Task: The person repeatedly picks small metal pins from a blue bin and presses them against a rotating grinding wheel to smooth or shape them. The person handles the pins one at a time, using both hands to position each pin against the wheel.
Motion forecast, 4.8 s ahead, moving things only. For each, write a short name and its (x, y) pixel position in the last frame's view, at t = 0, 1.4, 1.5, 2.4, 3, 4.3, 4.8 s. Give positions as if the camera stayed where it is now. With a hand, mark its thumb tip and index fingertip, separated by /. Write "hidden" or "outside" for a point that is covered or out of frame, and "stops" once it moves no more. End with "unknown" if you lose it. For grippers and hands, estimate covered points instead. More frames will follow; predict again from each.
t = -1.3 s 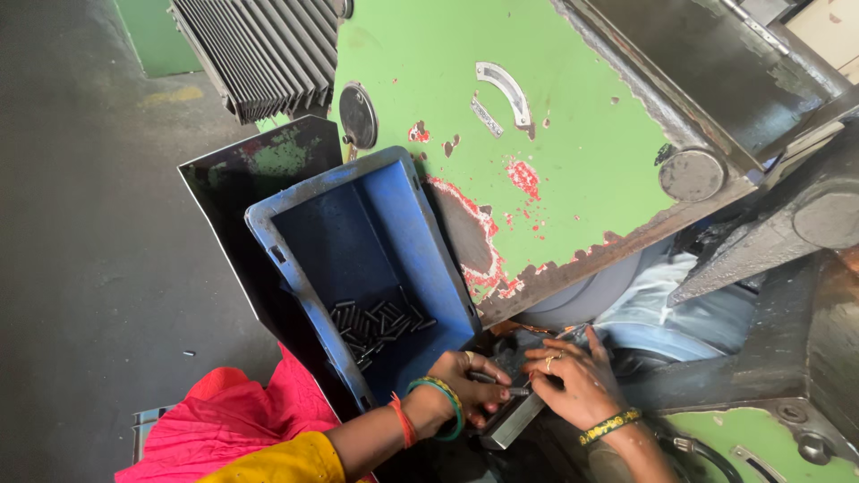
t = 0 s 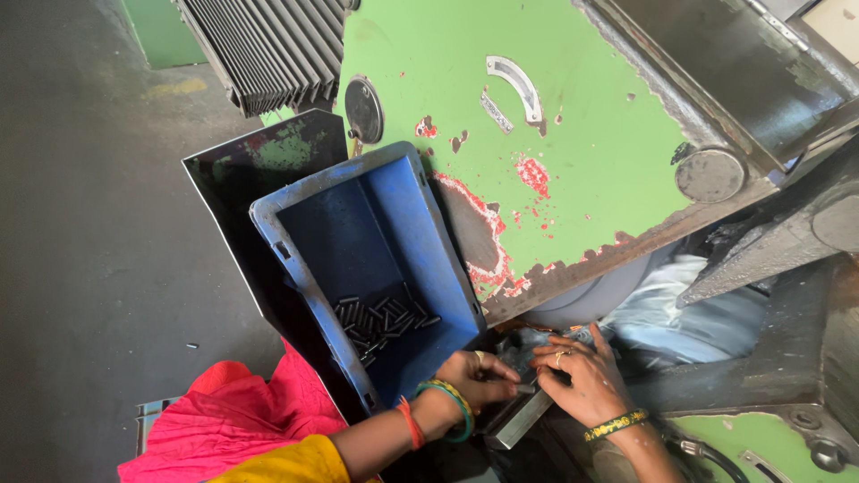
left hand: (512, 391)/(514, 382) (517, 361)/(525, 351) (510, 346)/(518, 332) (521, 378)/(532, 367) (512, 406)/(518, 389) (426, 337)/(435, 316) (465, 350)/(473, 336)
right hand: (543, 375)/(534, 365) (533, 389)/(533, 369) (535, 387)/(534, 371) (534, 387)/(533, 363) (546, 375)/(538, 361) stops

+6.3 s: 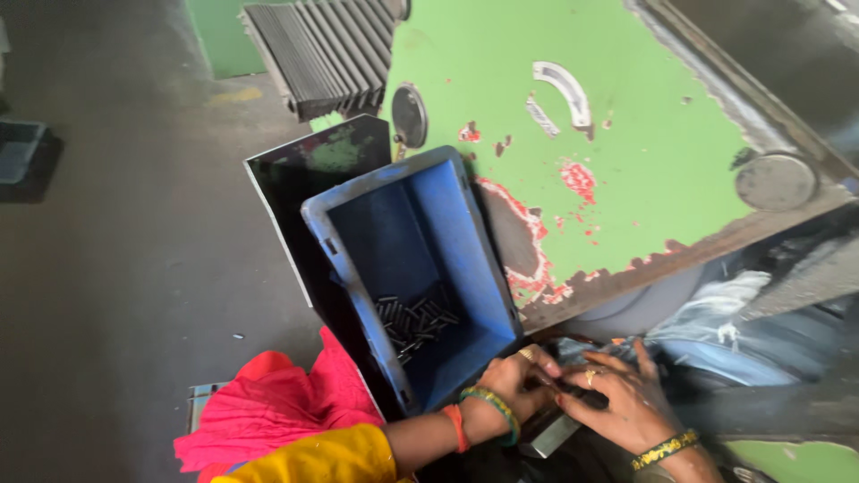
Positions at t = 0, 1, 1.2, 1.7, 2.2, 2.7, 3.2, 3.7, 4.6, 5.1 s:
small metal pin: hidden hidden hidden (521, 368) (566, 372) (553, 410) hidden hidden hidden hidden
left hand: (557, 394)/(554, 374) (435, 334)/(436, 325) (435, 330)/(437, 322) (508, 358)/(516, 357) (569, 395)/(563, 363) (539, 420)/(545, 406) (518, 348)/(510, 341) (446, 337)/(453, 331) (555, 353)/(572, 380) (435, 342)/(441, 331)
right hand: (564, 402)/(561, 375) (574, 390)/(566, 379) (575, 390)/(566, 378) (577, 385)/(570, 374) (583, 376)/(577, 360) (585, 375)/(571, 361) (561, 404)/(558, 383) (570, 395)/(563, 379) (570, 405)/(563, 382) (572, 391)/(563, 376)

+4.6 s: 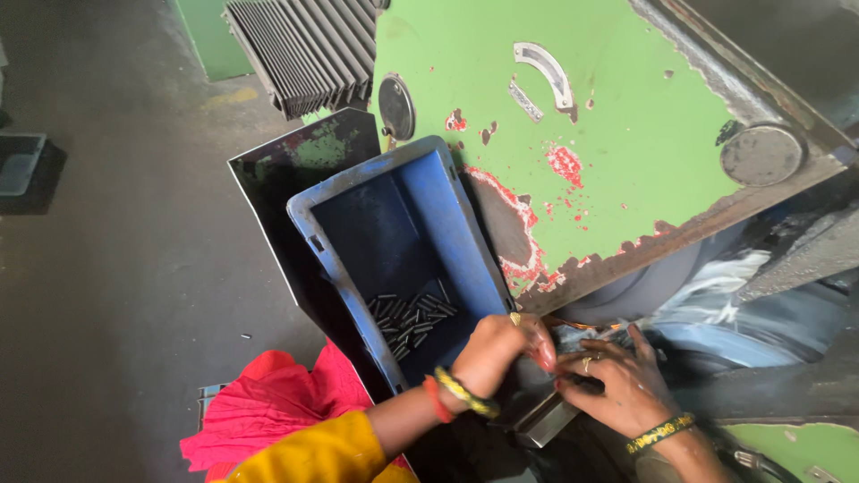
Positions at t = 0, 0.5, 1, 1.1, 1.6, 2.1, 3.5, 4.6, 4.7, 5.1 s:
small metal pin: hidden hidden hidden hidden hidden (562, 373) hidden (554, 384) (555, 393) hidden
left hand: (543, 341)/(562, 368) (431, 333)/(438, 322) (425, 332)/(434, 321) (425, 331)/(436, 320) (465, 335)/(472, 324) (560, 393)/(552, 375) (542, 390)/(543, 378) (543, 394)/(555, 372) (540, 405)/(544, 386) (557, 371)/(562, 376)
right hand: (567, 392)/(560, 368) (569, 378)/(559, 362) (570, 377)/(560, 362) (570, 377)/(560, 363) (575, 371)/(567, 362) (581, 370)/(572, 357) (579, 378)/(568, 368) (574, 377)/(564, 362) (574, 377)/(564, 363) (569, 382)/(563, 355)

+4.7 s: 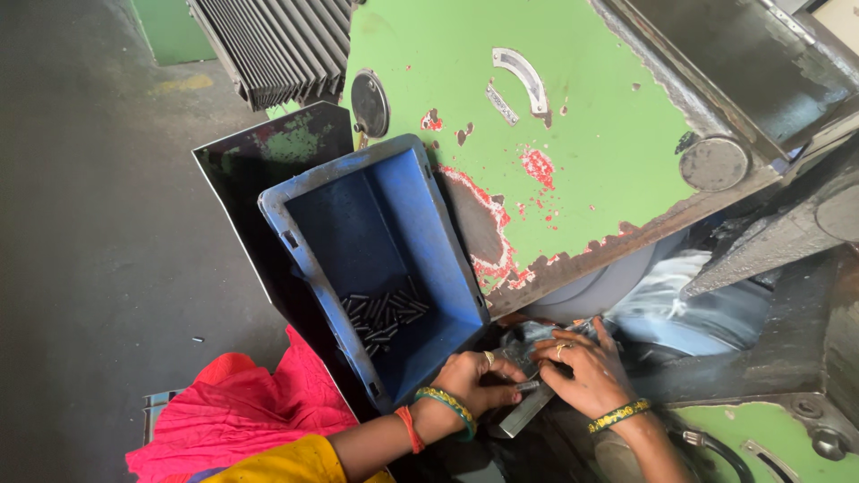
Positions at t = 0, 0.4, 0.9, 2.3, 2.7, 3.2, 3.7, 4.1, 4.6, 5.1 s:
left hand: (514, 396)/(517, 379) (530, 363)/(533, 369) (404, 340)/(393, 330) (532, 389)/(544, 372) (531, 383)/(548, 376) (508, 404)/(522, 387) (517, 357)/(534, 349) (399, 314)/(410, 305) (418, 309)/(429, 303) (533, 372)/(534, 362)
right hand: (544, 370)/(534, 358) (539, 375)/(534, 350) (535, 369)/(531, 354) (566, 362)/(557, 358) (558, 379)/(546, 360) (557, 372)/(546, 366) (533, 378)/(535, 359) (535, 364)/(529, 353) (542, 359)/(537, 349) (550, 348)/(545, 342)

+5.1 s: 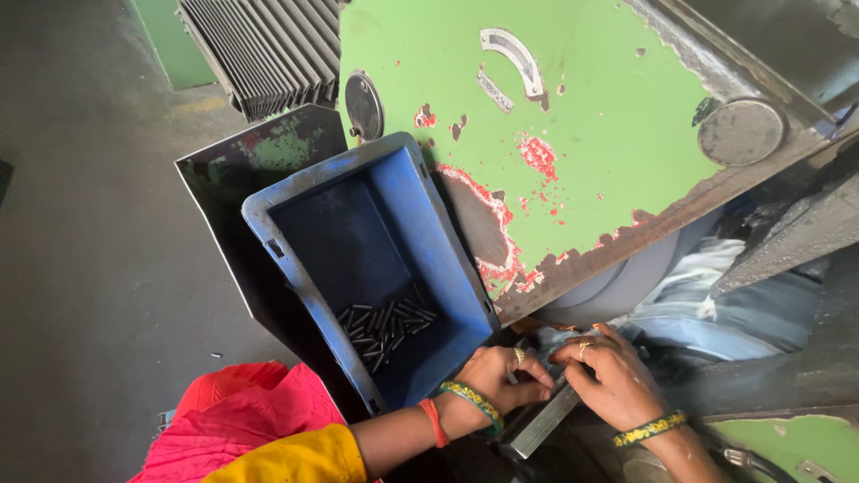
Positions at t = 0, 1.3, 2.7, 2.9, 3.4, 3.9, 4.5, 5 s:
small metal pin: hidden hidden (548, 377) (553, 369) (530, 408) hidden hidden hidden
left hand: (545, 394)/(546, 383) (424, 319)/(425, 311) (536, 384)/(540, 373) (552, 378)/(548, 361) (520, 415)/(526, 400) (532, 391)/(548, 377) (522, 411)/(529, 395) (537, 394)/(553, 378)
right hand: (565, 366)/(560, 359) (564, 376)/(552, 363) (574, 368)/(563, 356) (574, 363)/(562, 353) (575, 360)/(558, 349) (547, 400)/(550, 374) (561, 382)/(552, 371) (551, 400)/(544, 378)

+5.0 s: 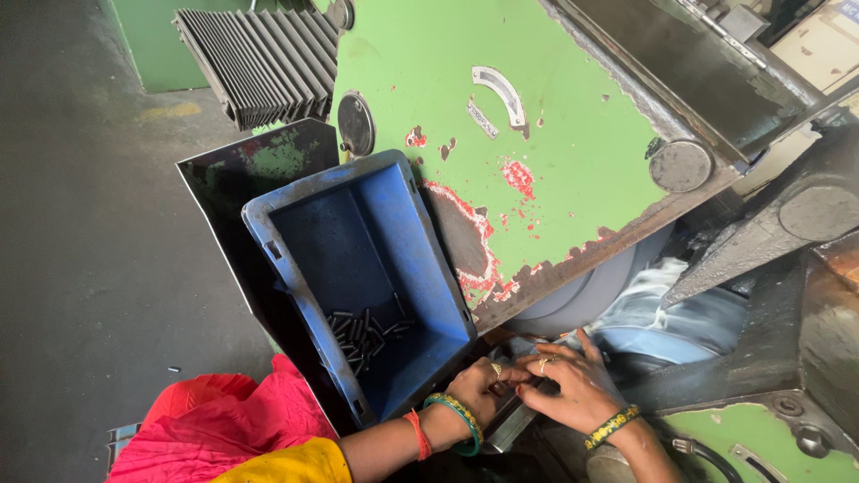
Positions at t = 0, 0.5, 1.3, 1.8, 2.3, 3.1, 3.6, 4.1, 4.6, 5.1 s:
small metal pin: hidden hidden hidden hidden hidden (502, 362) (526, 400) (518, 390) (507, 385) (516, 375)
left hand: (513, 390)/(526, 375) (502, 408)/(508, 381) (368, 337)/(371, 329) (354, 368)/(354, 363) (362, 361)/(360, 354) (494, 366)/(494, 371) (530, 394)/(518, 393) (530, 387)/(519, 381) (505, 389)/(515, 381) (511, 381)/(529, 375)
right hand: (525, 395)/(518, 376) (534, 380)/(521, 372) (516, 376)/(512, 365) (519, 379)/(516, 367) (529, 380)/(521, 373) (535, 377)/(529, 369) (536, 372)/(533, 361) (541, 368)/(529, 357) (521, 400)/(524, 371) (514, 403)/(524, 366)

